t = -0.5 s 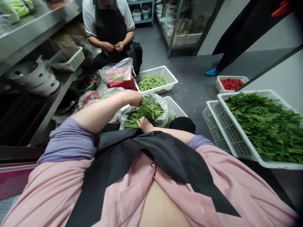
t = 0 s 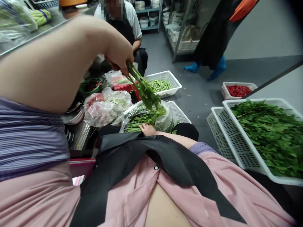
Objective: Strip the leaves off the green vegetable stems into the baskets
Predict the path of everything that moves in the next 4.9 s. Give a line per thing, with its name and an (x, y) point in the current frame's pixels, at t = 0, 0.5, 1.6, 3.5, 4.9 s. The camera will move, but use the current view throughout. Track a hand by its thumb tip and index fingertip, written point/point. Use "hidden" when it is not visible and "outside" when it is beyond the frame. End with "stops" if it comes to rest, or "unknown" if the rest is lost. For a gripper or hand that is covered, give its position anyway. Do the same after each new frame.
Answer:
bunch of leafy green stems: (141, 85) (124, 43) (138, 89) (127, 94) (118, 101)
right hand: (142, 130)/(140, 126) (142, 133)/(138, 132) (147, 104)/(146, 98) (151, 101)/(151, 98) (148, 94)/(149, 96)

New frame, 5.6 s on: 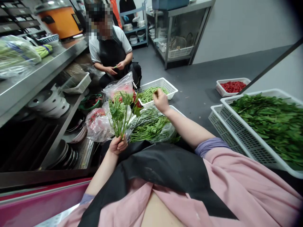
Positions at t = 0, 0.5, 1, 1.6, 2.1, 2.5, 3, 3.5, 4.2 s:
bunch of leafy green stems: (121, 115) (97, 116) (93, 117) (107, 114) (109, 116) (111, 117) (117, 114) (112, 116) (112, 112)
left hand: (121, 137)/(122, 141) (105, 139)/(108, 142) (106, 129)/(109, 131) (119, 128)/(120, 130) (116, 131)/(122, 133) (118, 133)/(121, 135) (121, 135)/(124, 136) (116, 130)/(121, 128) (118, 132)/(119, 132)

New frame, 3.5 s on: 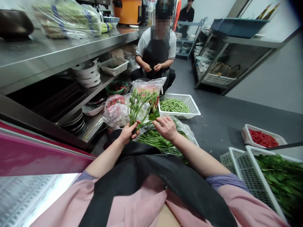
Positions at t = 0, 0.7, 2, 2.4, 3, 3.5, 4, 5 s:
bunch of leafy green stems: (140, 108) (143, 105) (112, 116) (111, 107) (136, 108) (146, 107) (141, 107) (133, 109)
left hand: (139, 123)/(140, 123) (141, 127)/(140, 127) (122, 118)/(123, 122) (126, 120)/(128, 123) (138, 126)/(141, 133) (146, 129)/(147, 135) (140, 127)/(142, 132) (138, 124)/(140, 130)
right hand: (155, 124)/(152, 123) (160, 128)/(156, 126) (172, 95)/(174, 95) (142, 98)/(142, 95) (149, 114)/(146, 113) (154, 115)/(154, 115) (159, 108)/(160, 110) (141, 104)/(140, 104)

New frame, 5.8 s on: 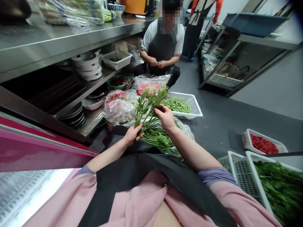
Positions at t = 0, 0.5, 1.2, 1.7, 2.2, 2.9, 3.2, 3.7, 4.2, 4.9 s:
bunch of leafy green stems: (147, 108) (150, 112) (144, 112) (129, 108) (132, 109) (133, 111) (134, 112) (133, 112) (131, 108) (133, 109)
left hand: (143, 124)/(145, 127) (145, 126)/(147, 130) (141, 126)/(142, 131) (127, 124)/(132, 129) (126, 127)/(129, 135) (126, 128)/(128, 136) (127, 129)/(130, 136) (127, 129)/(129, 136) (125, 127)/(128, 133) (128, 129)/(130, 135)
right hand: (154, 109)/(155, 109) (157, 111)/(158, 110) (176, 98)/(178, 99) (166, 88)/(168, 86) (135, 100)/(135, 101) (136, 91)/(138, 95) (136, 91)/(135, 90) (152, 85)/(151, 86) (153, 98)/(151, 94) (150, 101)/(150, 99)

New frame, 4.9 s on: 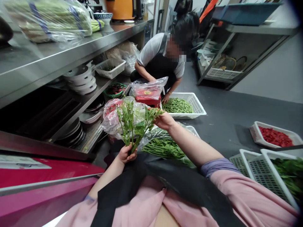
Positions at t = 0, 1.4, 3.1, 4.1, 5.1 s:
bunch of leafy green stems: (134, 124) (131, 125) (139, 126) (144, 124) (156, 128)
left hand: (131, 145)/(134, 152) (136, 137)/(139, 142) (142, 137)/(144, 142) (145, 140)/(145, 145) (144, 145)/(146, 141)

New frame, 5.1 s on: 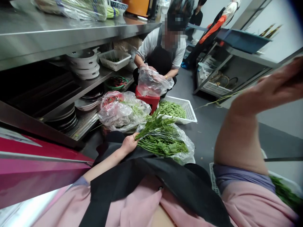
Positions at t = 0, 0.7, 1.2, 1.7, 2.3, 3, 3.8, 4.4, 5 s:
bunch of leafy green stems: (152, 125) (155, 122) (155, 126) (152, 123) (152, 124) (151, 122) (152, 124) (151, 124) (143, 120)

